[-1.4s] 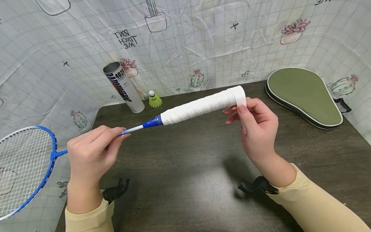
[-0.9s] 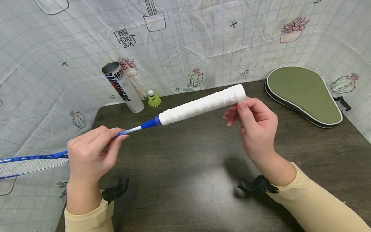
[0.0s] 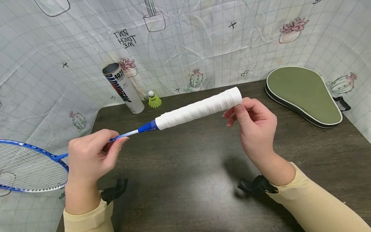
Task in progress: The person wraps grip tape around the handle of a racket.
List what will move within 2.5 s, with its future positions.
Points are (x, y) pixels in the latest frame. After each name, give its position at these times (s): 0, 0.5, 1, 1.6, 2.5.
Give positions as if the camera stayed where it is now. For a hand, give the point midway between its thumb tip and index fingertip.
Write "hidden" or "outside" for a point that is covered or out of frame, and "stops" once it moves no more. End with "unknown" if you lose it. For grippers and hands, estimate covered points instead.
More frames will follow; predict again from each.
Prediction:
blue and white badminton racket: (131, 133) (132, 134) (134, 133) (134, 131) (148, 135)
white grip tape: (235, 98) (236, 97) (234, 99) (231, 98) (241, 112)
left hand: (128, 138) (130, 139) (132, 140) (131, 138) (144, 139)
right hand: (238, 107) (243, 102) (241, 106) (238, 107) (249, 117)

